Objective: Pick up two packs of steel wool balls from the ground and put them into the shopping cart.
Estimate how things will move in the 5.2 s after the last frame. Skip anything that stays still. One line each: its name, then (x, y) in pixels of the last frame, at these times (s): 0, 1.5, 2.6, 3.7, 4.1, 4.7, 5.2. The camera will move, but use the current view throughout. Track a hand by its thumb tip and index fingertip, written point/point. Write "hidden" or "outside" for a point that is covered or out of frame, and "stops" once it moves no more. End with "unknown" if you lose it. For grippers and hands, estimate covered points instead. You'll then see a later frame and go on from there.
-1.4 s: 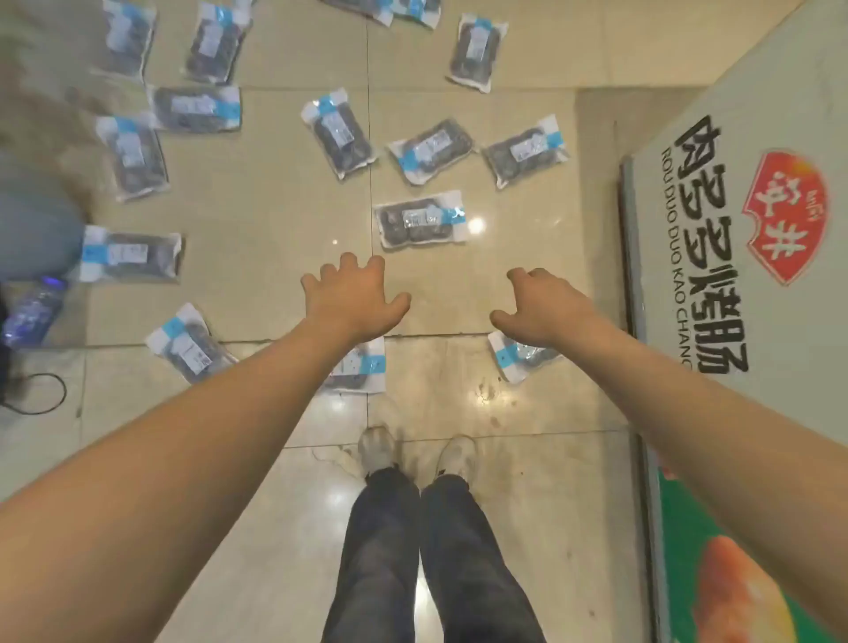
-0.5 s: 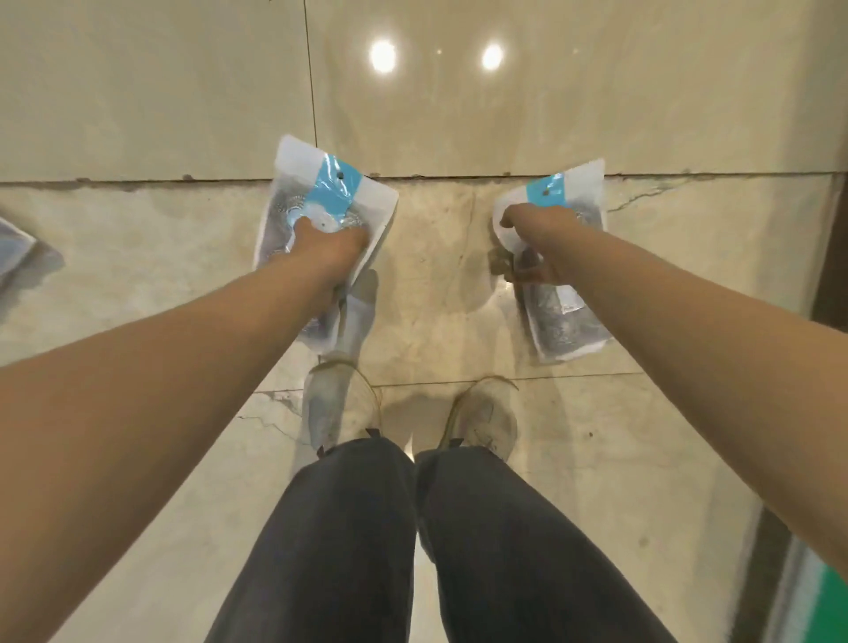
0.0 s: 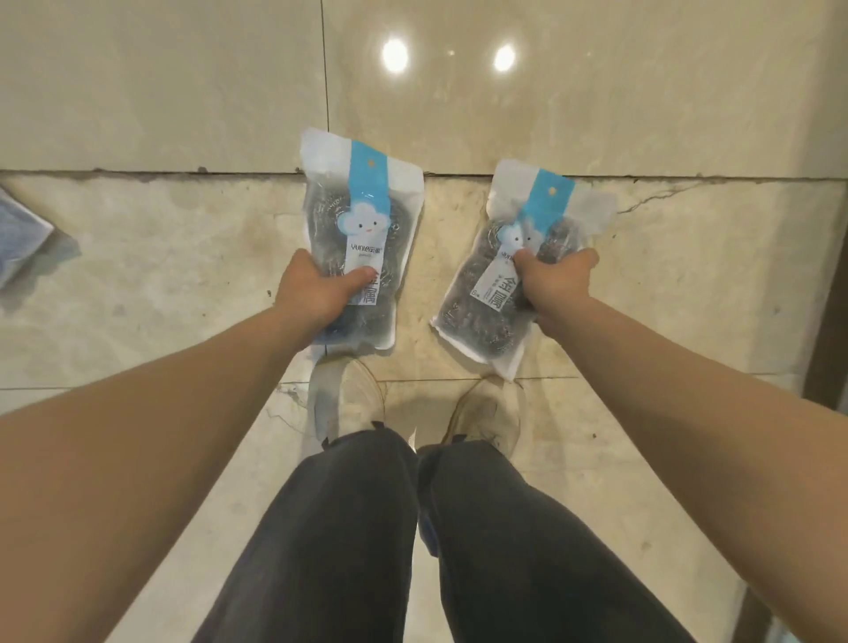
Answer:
pack of steel wool balls: (359, 241) hidden hidden hidden outside outside outside
pack of steel wool balls: (517, 268) hidden hidden hidden outside hidden hidden

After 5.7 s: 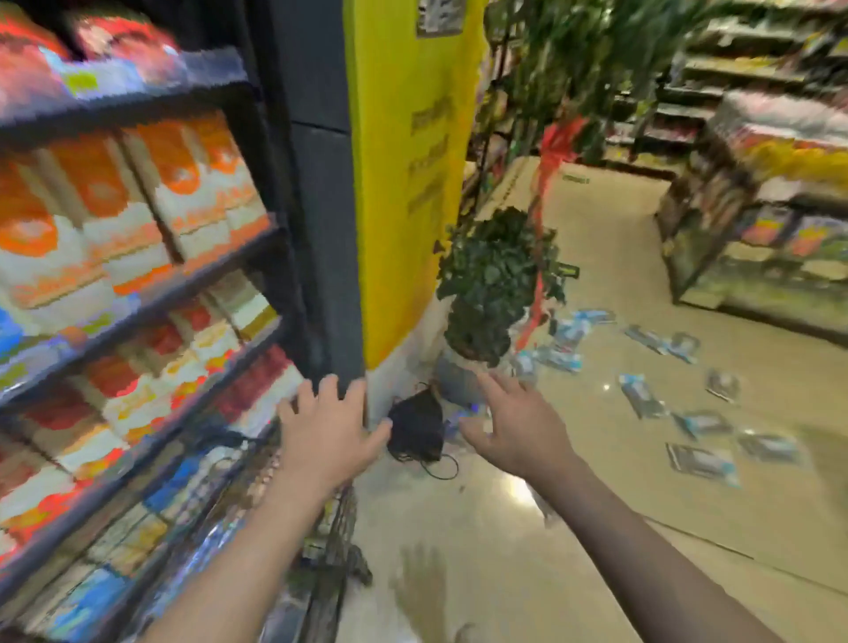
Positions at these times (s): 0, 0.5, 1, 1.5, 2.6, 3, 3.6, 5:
pack of steel wool balls: (641, 395) (641, 395) (641, 395) (641, 395) (641, 395) (648, 400) (644, 435) (819, 251)
pack of steel wool balls: (701, 463) (701, 463) (701, 463) (701, 463) (701, 463) (710, 465) (695, 471) outside
left hand: (409, 422)/(377, 395) (793, 483)/(753, 429) outside outside (732, 351)/(719, 347) (669, 414)/(665, 405) (653, 428)/(637, 420) outside/(831, 236)
right hand: (473, 421)/(493, 377) outside outside outside (772, 375)/(779, 380) (700, 444)/(711, 453) (690, 457)/(697, 471) outside

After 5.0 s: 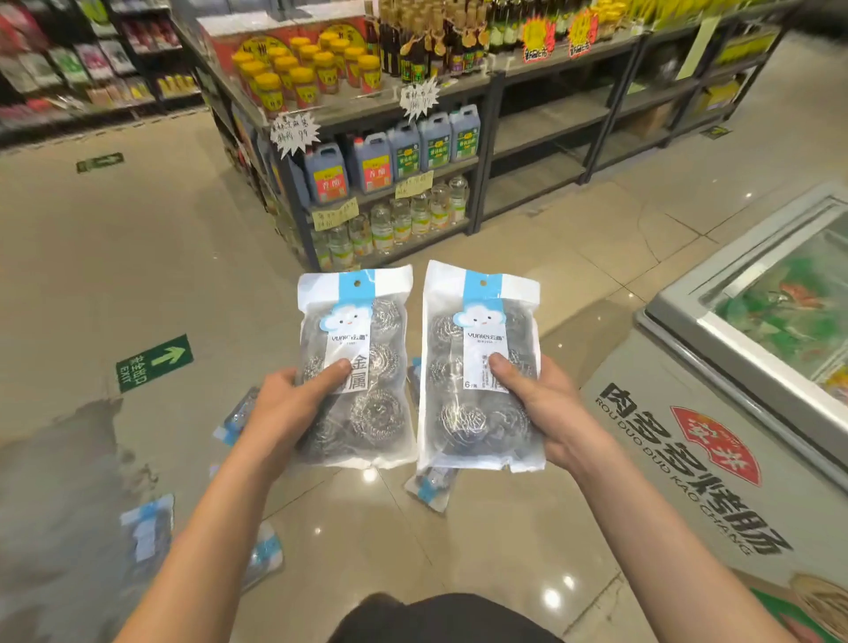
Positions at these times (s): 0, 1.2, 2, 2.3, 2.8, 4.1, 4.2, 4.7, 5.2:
pack of steel wool balls: (355, 367) outside hidden hidden hidden hidden hidden hidden hidden
pack of steel wool balls: (481, 367) outside hidden hidden hidden hidden hidden hidden hidden
left hand: (352, 364)/(339, 383) outside unknown
right hand: (487, 370)/(492, 354) outside unknown

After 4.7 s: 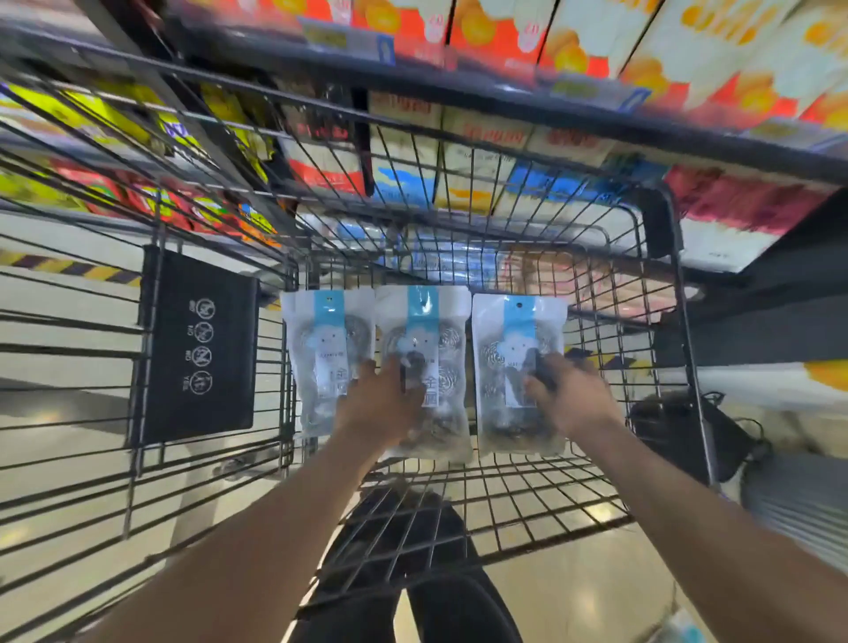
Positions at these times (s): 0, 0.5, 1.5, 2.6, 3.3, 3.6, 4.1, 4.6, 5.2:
left hand: (430, 382)/(408, 362) (451, 243)/(365, 138) unknown
right hand: (520, 369)/(535, 362) outside unknown

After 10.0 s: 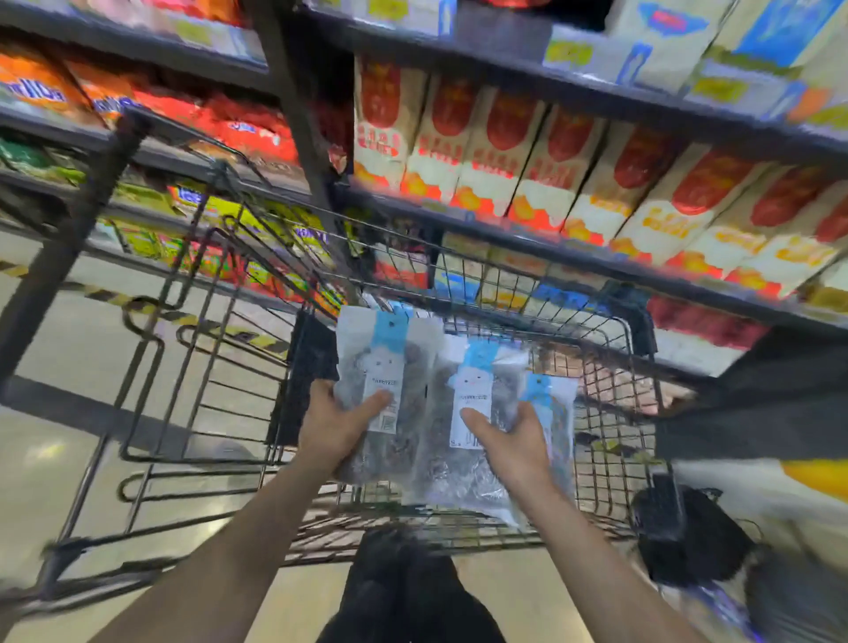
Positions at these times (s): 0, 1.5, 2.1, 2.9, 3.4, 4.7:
pack of steel wool balls: (382, 395) (420, 478) hidden hidden hidden hidden
pack of steel wool balls: (469, 424) (515, 483) hidden hidden hidden hidden
left hand: (393, 393)/(345, 395) (552, 367)/(534, 327) outside unknown
right hand: (465, 405)/(500, 402) (702, 466)/(718, 452) outside unknown

